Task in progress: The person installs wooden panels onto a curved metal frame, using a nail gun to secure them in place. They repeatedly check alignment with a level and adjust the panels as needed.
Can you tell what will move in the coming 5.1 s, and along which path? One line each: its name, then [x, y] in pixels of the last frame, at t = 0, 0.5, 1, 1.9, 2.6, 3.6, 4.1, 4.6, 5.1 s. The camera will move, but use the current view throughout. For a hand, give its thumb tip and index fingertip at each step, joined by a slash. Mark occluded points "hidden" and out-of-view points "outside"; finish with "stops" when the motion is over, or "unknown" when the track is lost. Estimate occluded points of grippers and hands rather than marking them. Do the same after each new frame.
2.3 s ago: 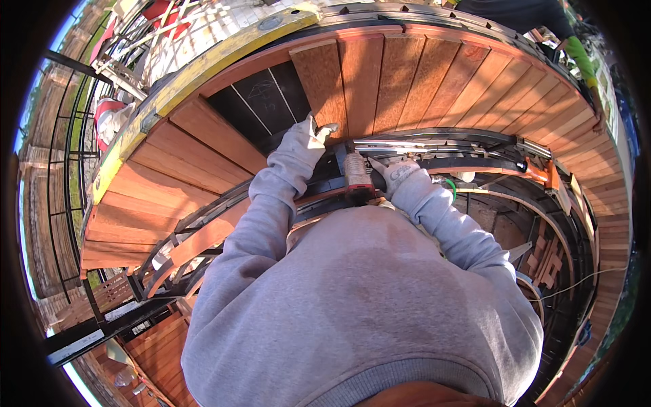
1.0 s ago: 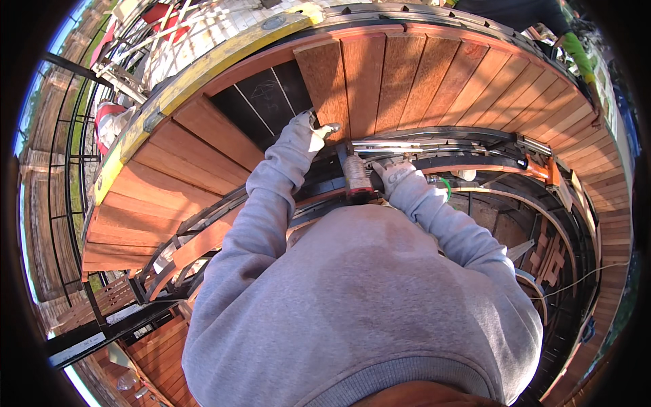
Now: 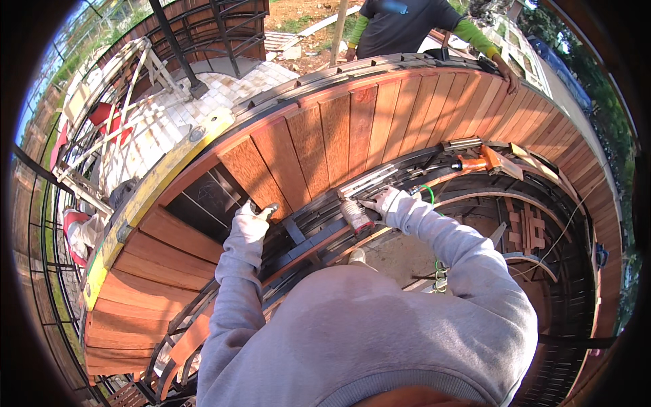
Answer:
left hand: [275, 206]/[264, 197] [273, 208]/[263, 209] [275, 209]/[261, 209] [286, 252]/[275, 240] [289, 248]/[278, 242] [275, 251]/[265, 251] [277, 254]/[266, 252] [284, 248]/[273, 248] [277, 240]/[268, 243]
right hand: [374, 220]/[359, 199] [380, 217]/[359, 199] [380, 220]/[360, 197] [383, 223]/[371, 199] [368, 110]/[365, 76] [313, 76]/[321, 79] [308, 81]/[315, 80] [317, 76]/[325, 74] [314, 75]/[323, 76]

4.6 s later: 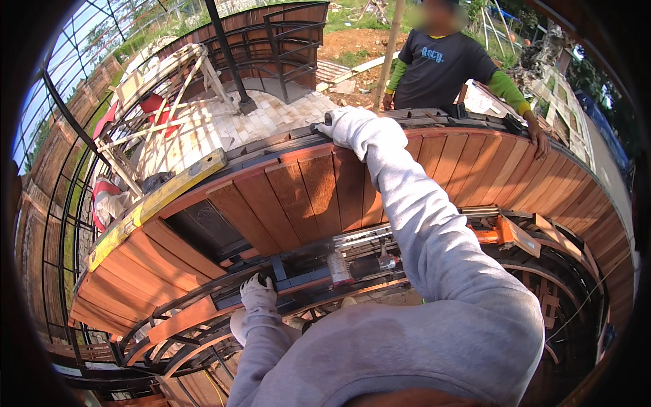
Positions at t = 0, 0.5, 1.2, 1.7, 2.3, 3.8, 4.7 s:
left hand: [271, 279]/[262, 276] [268, 270]/[260, 270] [272, 263]/[265, 264] [273, 263]/[267, 264] stops

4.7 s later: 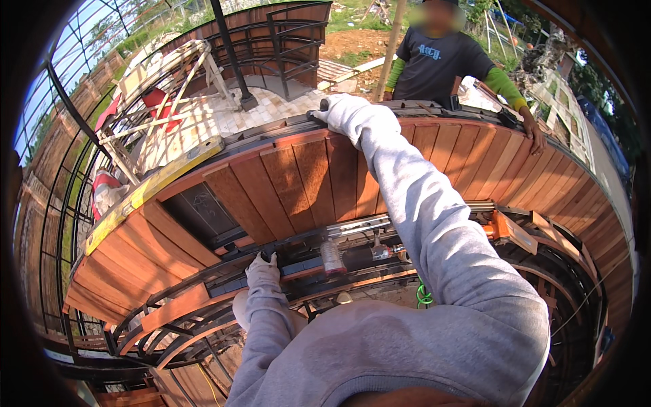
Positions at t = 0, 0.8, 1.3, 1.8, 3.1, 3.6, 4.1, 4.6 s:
yellow spirit level: [148, 189] [148, 189] [148, 189] [148, 189] [148, 189] [148, 189] [149, 189] [118, 192]
left hand: [273, 253]/[263, 253] [278, 253]/[262, 251] [275, 258]/[261, 254] [324, 308]/[318, 304] [256, 319]/[246, 310] [149, 222]/[133, 207] [138, 204]/[133, 184] [101, 215]/[94, 197]
right hand: [312, 114]/[323, 113] [315, 112]/[330, 109] [322, 106]/[330, 100] [338, 94]/[338, 91] [340, 102]/[341, 95] [349, 102]/[356, 94] [363, 96]/[365, 90] [361, 97]/[363, 92]

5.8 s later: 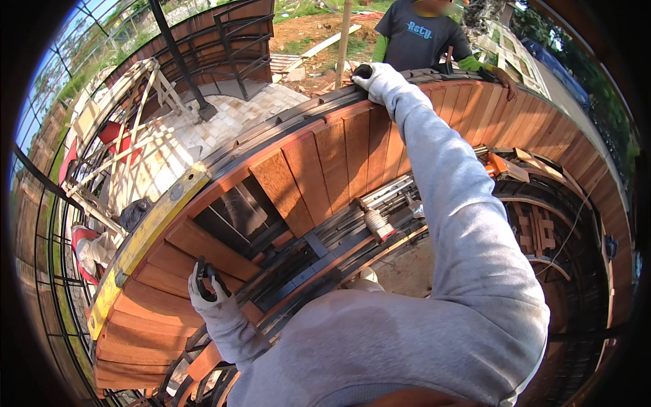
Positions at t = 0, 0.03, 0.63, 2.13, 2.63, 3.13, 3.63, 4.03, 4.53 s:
short reddish wooden plank: [212, 251] [212, 251] [212, 251] [251, 235] [258, 207] stops
left hand: [209, 273]/[201, 262] [209, 272]/[201, 261] [229, 269]/[207, 247] [256, 262]/[243, 248] [271, 230]/[267, 220] [274, 225]/[271, 219] [282, 242]/[268, 231] stops
right hand: [353, 76]/[360, 76] [353, 76]/[360, 76] [359, 74]/[363, 70] [362, 68]/[365, 63] [359, 70]/[361, 67] [359, 71]/[363, 66] [362, 69]/[366, 65] [358, 72]/[362, 71] [361, 70]/[366, 66]

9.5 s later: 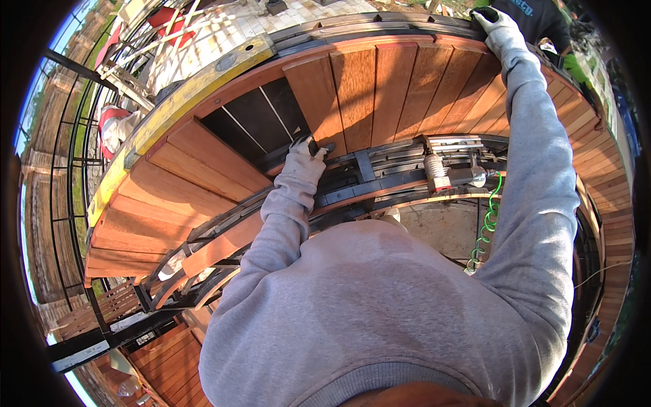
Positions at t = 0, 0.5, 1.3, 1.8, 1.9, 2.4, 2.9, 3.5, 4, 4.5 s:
pneumatic nail gun: [437, 171] [437, 171] [437, 171] [437, 171] [434, 173] [441, 165] [396, 157] [362, 132] [347, 140] [337, 148]
short reddish wooden plank: [316, 104] [317, 103] [318, 103] [333, 100] [335, 102] [326, 96] [303, 95] [294, 92] stops
right hand: [476, 12]/[478, 14] [477, 13]/[479, 14] [488, 73]/[492, 50] [450, 190]/[452, 156] [447, 193]/[444, 162] [450, 182]/[449, 156] [406, 190]/[404, 156] [369, 171]/[371, 133] [359, 171]/[364, 133] [362, 177]/[367, 138]

